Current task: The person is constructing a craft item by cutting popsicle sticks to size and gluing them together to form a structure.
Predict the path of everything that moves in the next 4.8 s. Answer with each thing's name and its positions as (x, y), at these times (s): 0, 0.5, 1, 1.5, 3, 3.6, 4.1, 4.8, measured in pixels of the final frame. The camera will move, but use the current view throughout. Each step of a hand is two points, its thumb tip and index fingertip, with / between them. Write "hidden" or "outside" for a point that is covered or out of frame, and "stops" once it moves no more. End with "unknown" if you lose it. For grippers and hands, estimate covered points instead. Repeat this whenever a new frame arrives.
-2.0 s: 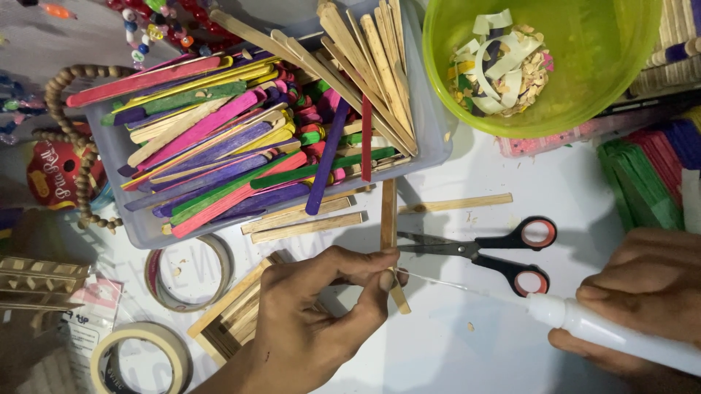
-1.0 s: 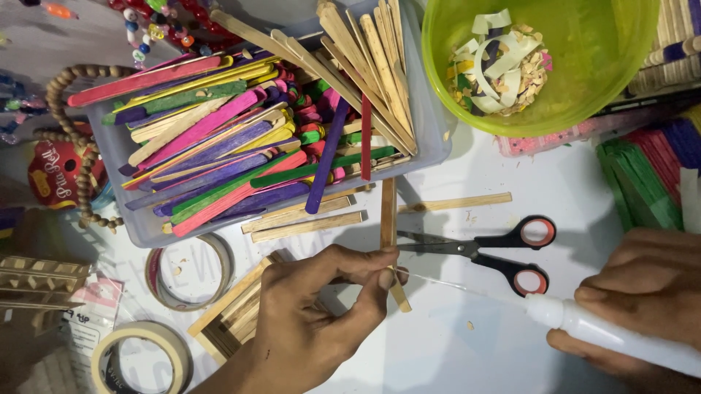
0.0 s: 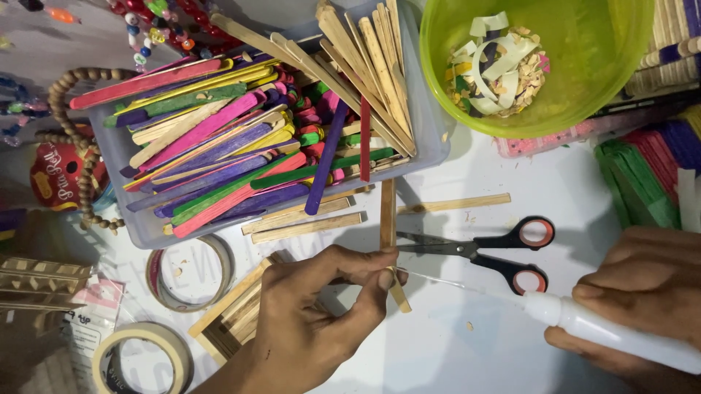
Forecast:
white glue bottle with thin nozzle: (599, 326) (608, 331) (608, 337) (598, 336) (650, 293) (668, 144) (640, 118) (642, 120)
L-shaped wooden popsicle stick piece: (388, 234) (390, 236) (397, 239) (397, 239) (398, 239) (396, 239) (397, 237) (408, 251)
left hand: (384, 275)/(388, 261) (388, 280)/(392, 254) (399, 291)/(404, 271) (398, 290)/(401, 273) (397, 291)/(403, 263) (390, 295)/(400, 268) (392, 290)/(398, 263) (384, 287)/(392, 273)
right hand: (542, 303)/(599, 321) (553, 312)/(606, 323) (574, 324)/(586, 346) (560, 318)/(589, 338) (693, 289)/(697, 279) (613, 153)/(643, 145) (595, 135)/(648, 127) (626, 151)/(661, 122)

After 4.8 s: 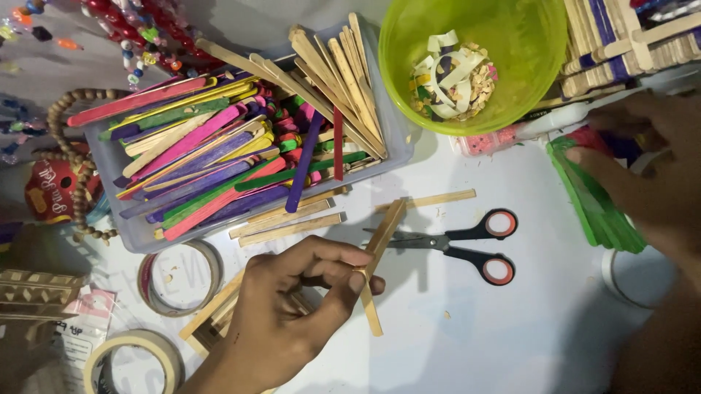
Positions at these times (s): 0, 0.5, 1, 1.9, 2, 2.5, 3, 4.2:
L-shaped wooden popsicle stick piece: (380, 243) (395, 289) (400, 302) (393, 315) (393, 313) (392, 307) (392, 312) (406, 291)
left hand: (359, 275)/(368, 264) (360, 295)/(378, 288) (351, 306)/(372, 297) (356, 316)/(372, 312) (354, 313)/(369, 310) (353, 309)/(381, 288) (353, 317)/(393, 257) (379, 301)/(379, 283)
right hand: (573, 149)/(600, 122) (421, 288)/(414, 269) (421, 311)/(421, 287) (416, 314)/(418, 297) (419, 313)/(420, 296) (422, 310)/(420, 291) (423, 309)/(419, 292) (415, 294)/(419, 282)

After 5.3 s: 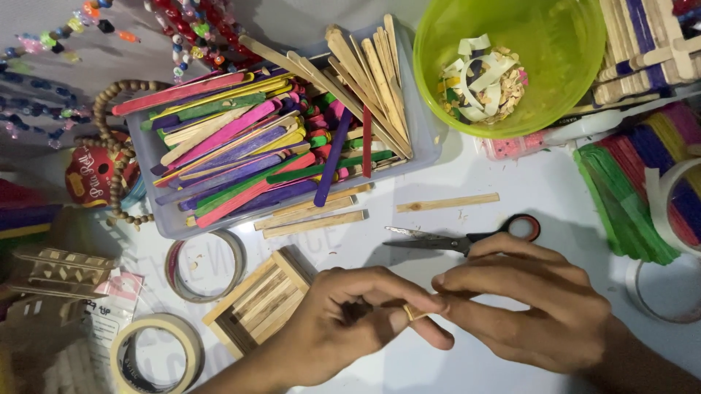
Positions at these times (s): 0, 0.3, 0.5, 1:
L-shaped wooden popsicle stick piece: (418, 311) (422, 304) (426, 302) (411, 259)
left hand: (410, 311)/(437, 306) (402, 300)/(418, 302) (398, 301)/(413, 303) (388, 316)/(409, 300)
right hand: (448, 307)/(437, 300) (437, 304)/(430, 292) (441, 315)/(443, 288) (616, 167)/(653, 138)

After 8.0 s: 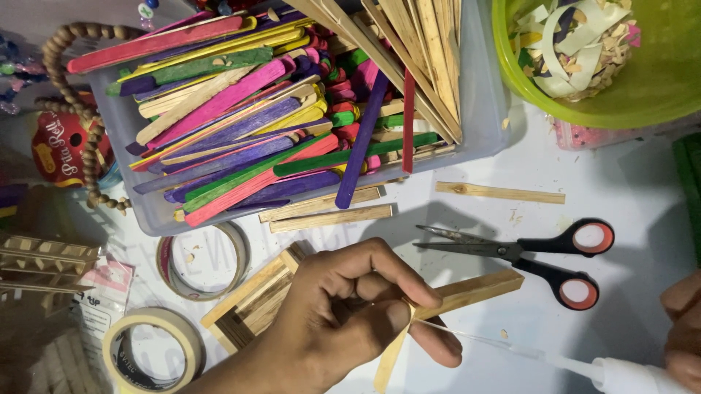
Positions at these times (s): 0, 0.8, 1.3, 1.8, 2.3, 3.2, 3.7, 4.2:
L-shaped wooden popsicle stick piece: (455, 297) (446, 294) (451, 304) (452, 307) (451, 306) (462, 364) (468, 343) (476, 376)
left hand: (411, 304)/(433, 306) (400, 296)/(420, 295) (406, 314)/(429, 309) (405, 321)/(428, 314) (406, 322)/(424, 312) (432, 385)/(462, 345) (432, 367)/(462, 329) (426, 344)/(421, 291)

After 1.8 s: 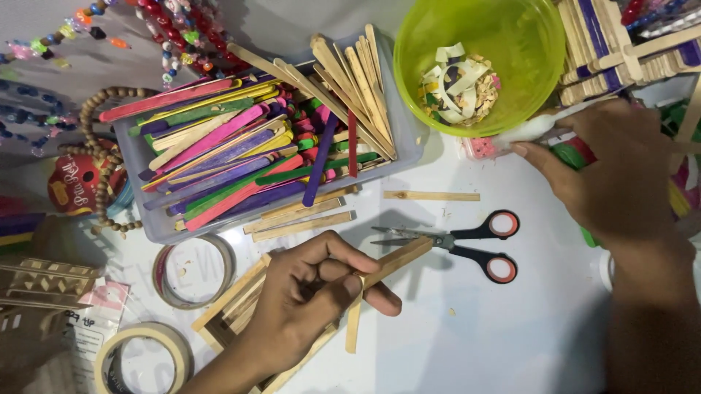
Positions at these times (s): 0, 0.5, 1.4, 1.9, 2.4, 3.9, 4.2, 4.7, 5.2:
white glue bottle with thin nozzle: (530, 130) (529, 134) (529, 134) (529, 134) (529, 134) (550, 164) (512, 272) (510, 245) (457, 307)
L-shaped wooden popsicle stick piece: (391, 263) (391, 263) (397, 294) (401, 281) (409, 305) (369, 302) (369, 310) (381, 267) (381, 257)
left hand: (359, 275)/(376, 271) (360, 277)/(374, 271) (374, 302)/(398, 285) (372, 288)/(396, 272) (373, 286)/(368, 252) (360, 262)/(368, 235) (353, 272)/(359, 249) (365, 266)/(352, 204) (355, 260)/(340, 216)
right hand: (515, 150)/(572, 146) (545, 157)/(565, 139) (421, 280)/(410, 273) (419, 285)/(416, 261) (423, 316)/(402, 327) (525, 173)/(546, 142) (521, 292)/(514, 252) (487, 259)/(474, 228) (453, 319)/(443, 289)

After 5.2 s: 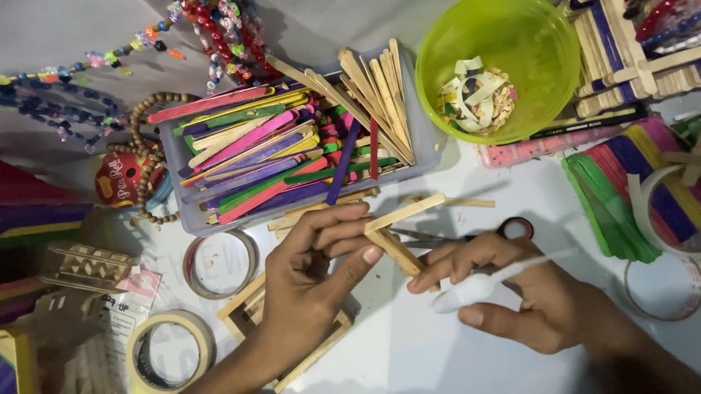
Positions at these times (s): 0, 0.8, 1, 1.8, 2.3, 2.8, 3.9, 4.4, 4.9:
white glue bottle with thin nozzle: (471, 291) (511, 304) (507, 304) (494, 300) (473, 302) (512, 264) (535, 274) (531, 274) (527, 273)
L-shaped wooden popsicle stick piece: (399, 253) (405, 261) (403, 262) (399, 266) (400, 263) (385, 271) (400, 294) (404, 295) (405, 295)
left hand: (374, 255)/(361, 213) (365, 255)/(355, 205) (357, 240)/(359, 208) (354, 240)/(349, 203) (370, 262)/(365, 210) (364, 249)/(357, 221) (376, 257)/(377, 241) (379, 256)/(381, 244) (383, 256)/(384, 244)
right hand: (466, 314)/(457, 285) (499, 324)/(484, 291) (498, 325)/(489, 292) (494, 322)/(478, 291) (471, 319)/(468, 291) (500, 280)/(471, 269) (550, 296)/(537, 249) (543, 298)/(535, 250) (541, 295)/(527, 245)

